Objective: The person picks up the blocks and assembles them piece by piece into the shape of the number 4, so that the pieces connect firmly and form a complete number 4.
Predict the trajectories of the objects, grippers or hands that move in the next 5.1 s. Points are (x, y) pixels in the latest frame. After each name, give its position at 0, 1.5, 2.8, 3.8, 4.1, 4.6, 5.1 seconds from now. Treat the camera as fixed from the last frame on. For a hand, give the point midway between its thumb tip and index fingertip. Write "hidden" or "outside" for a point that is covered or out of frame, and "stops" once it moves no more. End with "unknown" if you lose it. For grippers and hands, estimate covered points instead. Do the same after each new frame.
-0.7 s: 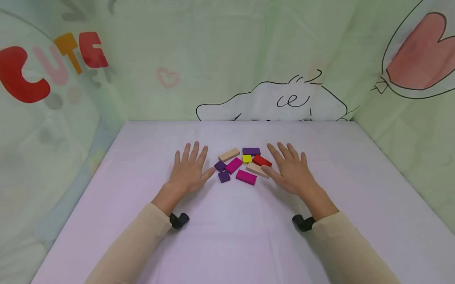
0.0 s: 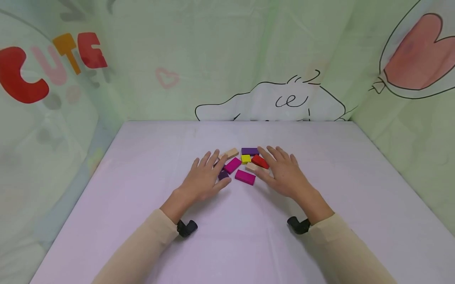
magenta rectangular block: (245, 177) (248, 179) (248, 189) (244, 204) (242, 206) (242, 211) (242, 212)
left hand: (239, 166) (258, 183) (255, 188) (252, 200) (252, 201) (252, 206) (257, 202)
right hand: (267, 160) (266, 171) stops

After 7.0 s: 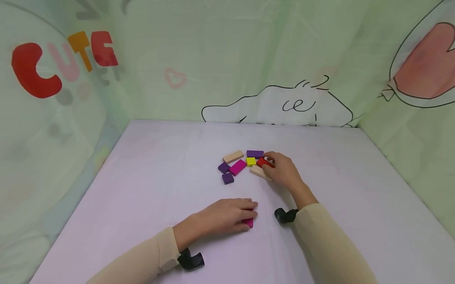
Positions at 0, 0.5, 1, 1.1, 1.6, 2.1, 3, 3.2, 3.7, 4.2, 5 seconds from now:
red rectangular block: (265, 163) (264, 163) (264, 162) (264, 162) (265, 161) (266, 162) (251, 177) (250, 180) (246, 187) (245, 188) (246, 191)
right hand: (274, 161) (274, 161) (273, 161) (273, 161) (273, 160) (272, 161) (257, 177) (255, 180) (252, 186) (252, 186) (253, 190)

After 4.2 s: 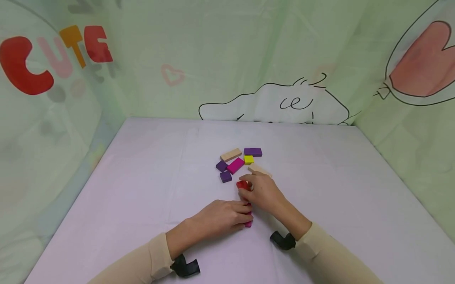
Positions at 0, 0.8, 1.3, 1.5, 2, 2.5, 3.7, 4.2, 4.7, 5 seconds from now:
right hand: (250, 185) (251, 188) (252, 188) (252, 189) (252, 189) (253, 190) (253, 186) (261, 166) (261, 162) (260, 159)

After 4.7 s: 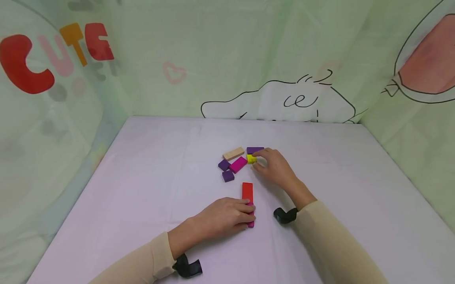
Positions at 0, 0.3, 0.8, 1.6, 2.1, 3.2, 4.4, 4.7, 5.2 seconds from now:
small yellow block: (252, 159) (251, 158) (252, 158) (253, 159) (252, 160) (251, 159) (247, 173) (248, 175) (248, 177)
right hand: (264, 161) (263, 159) (259, 157) (260, 160) (259, 160) (259, 158) (254, 174) (254, 177) (254, 179)

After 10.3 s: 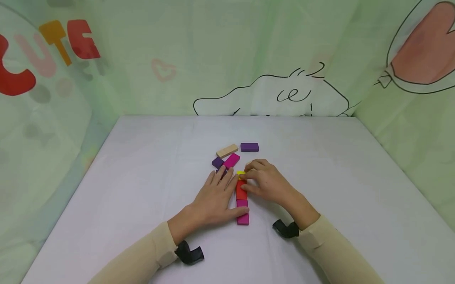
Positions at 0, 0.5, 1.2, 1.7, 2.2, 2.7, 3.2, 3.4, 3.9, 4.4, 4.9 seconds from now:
long purple block: (250, 147) (250, 147) (250, 147) (250, 147) (249, 147) (250, 149) (249, 148) (249, 149) (250, 158) (248, 170) (247, 176)
right hand: (252, 182) (252, 183) (263, 159) (264, 151) (261, 147) (261, 148) (260, 148) (261, 149) (261, 158) (260, 171) (259, 178)

